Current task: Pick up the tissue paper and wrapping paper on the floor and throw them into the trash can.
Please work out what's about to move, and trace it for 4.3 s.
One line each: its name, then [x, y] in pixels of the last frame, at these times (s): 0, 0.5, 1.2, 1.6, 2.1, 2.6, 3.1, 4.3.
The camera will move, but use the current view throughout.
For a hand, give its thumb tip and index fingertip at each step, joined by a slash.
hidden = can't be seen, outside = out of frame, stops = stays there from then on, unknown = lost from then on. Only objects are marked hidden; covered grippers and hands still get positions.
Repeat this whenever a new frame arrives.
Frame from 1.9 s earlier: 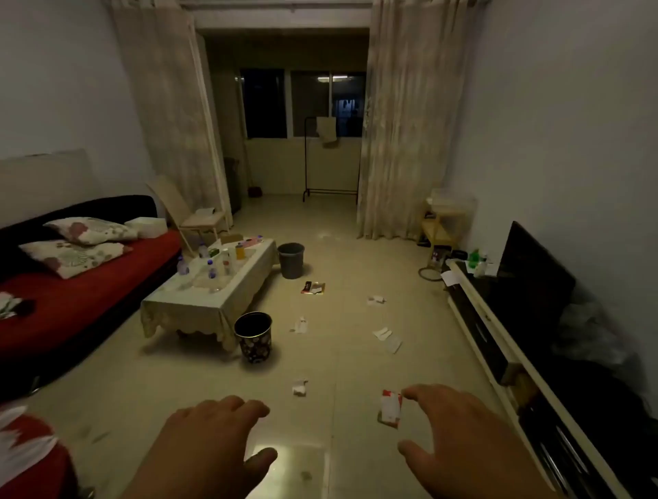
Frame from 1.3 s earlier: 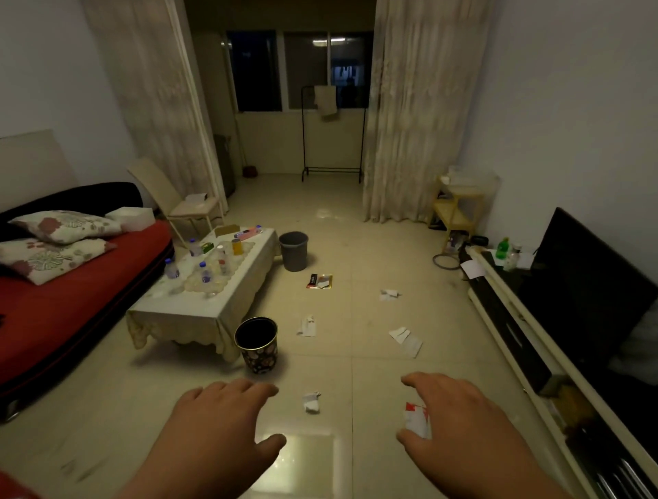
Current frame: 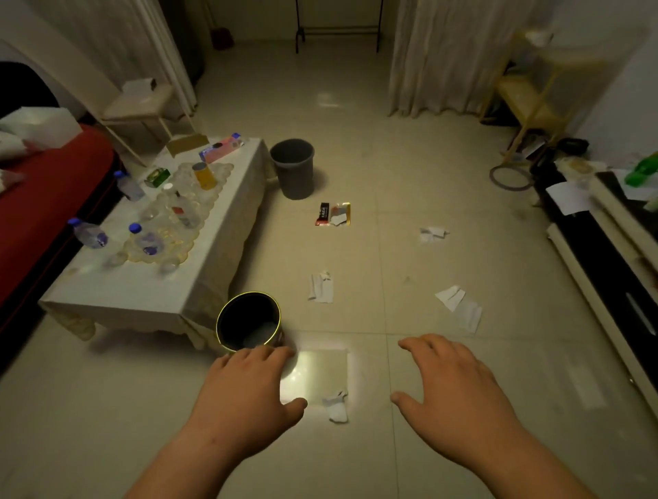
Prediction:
small crumpled white tissue: [336, 407] [336, 407] [342, 417] [340, 411] [317, 375] [260, 326] [268, 336] hidden
left hand: [308, 395]/[297, 345] [329, 396]/[325, 369] [342, 417]/[347, 394] [340, 412]/[343, 399] [318, 376]/[317, 360] [258, 324]/[259, 314] [267, 328]/[261, 314] [493, 438]/[502, 416]
right hand: [391, 390]/[400, 337] [355, 393]/[358, 367] [361, 403]/[360, 382] [364, 398]/[362, 379] [344, 371]/[341, 350] [322, 361]/[320, 338] [333, 363]/[332, 342] [532, 490]/[555, 480]

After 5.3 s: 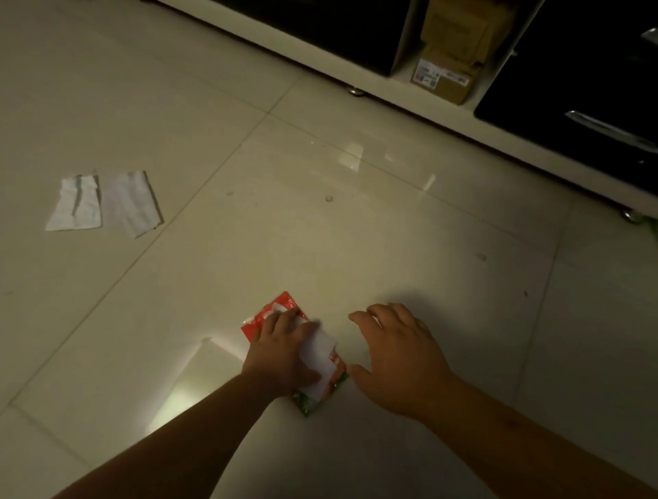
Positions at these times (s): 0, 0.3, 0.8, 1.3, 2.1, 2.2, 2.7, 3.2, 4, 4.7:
folded white tissue: [317, 358] [315, 350] [262, 339] [213, 381] [227, 376] [227, 373] [166, 319] hidden hidden hidden
red and green plastic wrapper: [296, 350] [296, 350] [296, 350] [285, 345] [294, 336] [295, 335] [286, 283] hidden hidden hidden
left hand: [323, 378]/[314, 318] [321, 374]/[318, 324] [263, 360]/[263, 320] [210, 401]/[210, 361] [227, 392]/[226, 356] [228, 388]/[226, 353] [165, 342]/[165, 293] unknown
right hand: [348, 357]/[353, 314] [351, 357]/[355, 312] [317, 364]/[322, 321] [256, 387]/[277, 325] [288, 365]/[285, 322] [291, 364]/[287, 325] [275, 317]/[274, 276] unknown

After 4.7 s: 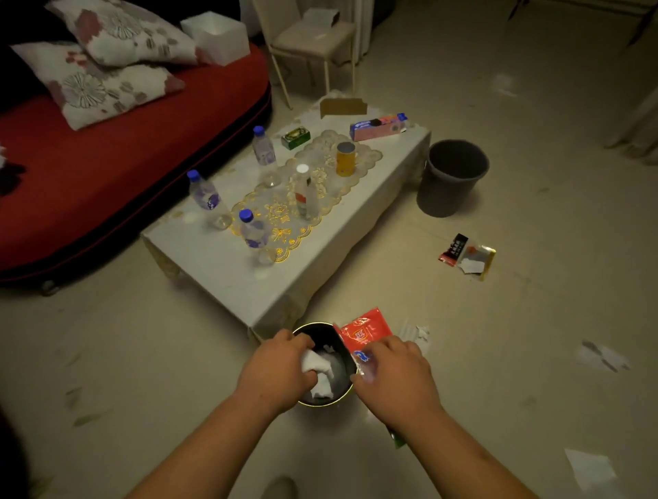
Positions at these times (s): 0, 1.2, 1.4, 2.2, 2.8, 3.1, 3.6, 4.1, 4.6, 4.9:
red and green plastic wrapper: [366, 356] [328, 372] stops
large creased white tissue: [413, 337] [413, 337] [413, 337] [413, 337] [413, 337] [413, 351] [407, 358] [392, 338] [384, 347] [382, 326]
small balled-up tissue wad: [423, 332] [423, 332] [423, 332] [423, 332] [423, 332] [423, 332] [423, 332] [423, 332] [420, 338] [425, 319]
left hand: [315, 372]/[313, 342] [307, 356]/[307, 333] [322, 329]/[323, 305] [470, 325]/[463, 299] [429, 347]/[423, 328] [425, 357]/[416, 332] [411, 353]/[414, 348] [400, 330]/[403, 324] [393, 334]/[397, 329] [396, 314]/[400, 308]
right hand: [355, 374]/[366, 353] [334, 357]/[345, 346] [355, 334]/[368, 321] [525, 329]/[532, 311] [457, 343]/[463, 330] [448, 345]/[453, 333] [448, 350]/[454, 338] [426, 337]/[430, 325] [425, 343]/[420, 334] [425, 325]/[423, 312]

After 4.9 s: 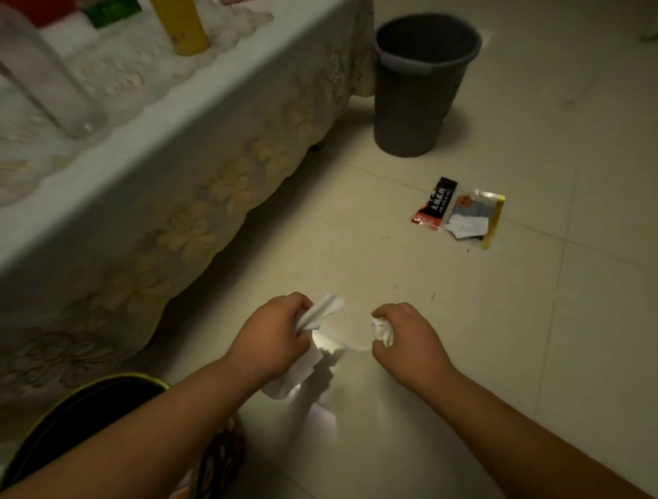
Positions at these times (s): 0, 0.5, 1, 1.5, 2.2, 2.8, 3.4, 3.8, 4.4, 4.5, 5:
large creased white tissue: [306, 348] [104, 436] [160, 460] [160, 460] hidden hidden hidden hidden hidden hidden hidden
small balled-up tissue wad: [381, 330] [131, 392] hidden hidden hidden hidden hidden hidden hidden hidden hidden
left hand: [306, 331]/[314, 316] outside/[11, 418] [28, 495]/[28, 438] [231, 275]/[228, 209] unknown
right hand: [378, 346]/[373, 317] [101, 423]/[90, 381] [65, 482]/[76, 416] [341, 296]/[355, 233] unknown

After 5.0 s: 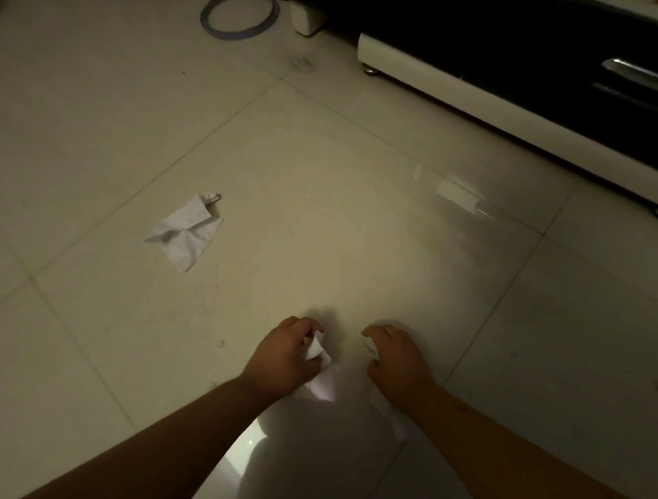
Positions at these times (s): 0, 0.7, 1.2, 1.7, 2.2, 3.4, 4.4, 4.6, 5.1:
wrinkled white tissue: [316, 350] [300, 334] [302, 347] [312, 352] [261, 287] hidden hidden hidden hidden
thin translucent white tissue: [375, 365] [387, 338] [368, 340] [366, 349] [408, 252] hidden hidden hidden hidden
left hand: [322, 361]/[323, 333] [319, 348]/[309, 312] [315, 357]/[309, 332] [323, 363]/[320, 340] [289, 298]/[272, 256] unknown
right hand: [377, 367]/[363, 336] [401, 362]/[403, 298] [370, 386]/[374, 322] [387, 370]/[368, 333] [440, 318]/[416, 258] unknown

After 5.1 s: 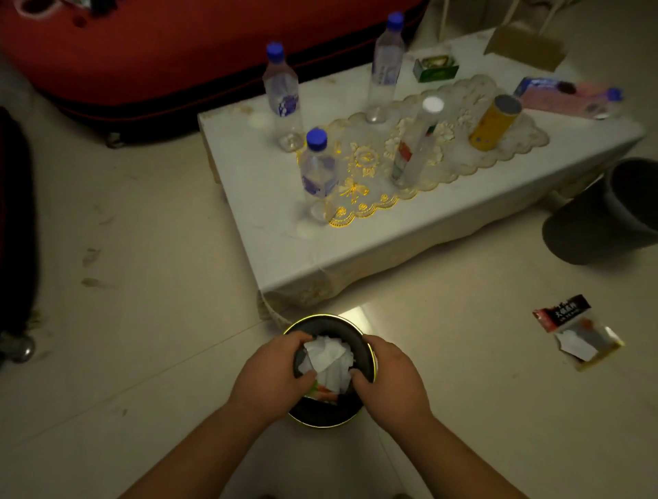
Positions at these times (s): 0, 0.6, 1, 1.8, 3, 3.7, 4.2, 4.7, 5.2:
small white paper scrap: [577, 346] [577, 346] [577, 346] [577, 346] [584, 322] [552, 313] [579, 303] outside outside
clear wrapper with black, red and gold edges: [578, 331] [578, 331] [578, 331] [578, 331] [578, 331] [570, 335] [606, 337] outside outside
left hand: [315, 376]/[312, 340] outside unknown
right hand: [352, 373]/[360, 339] outside unknown

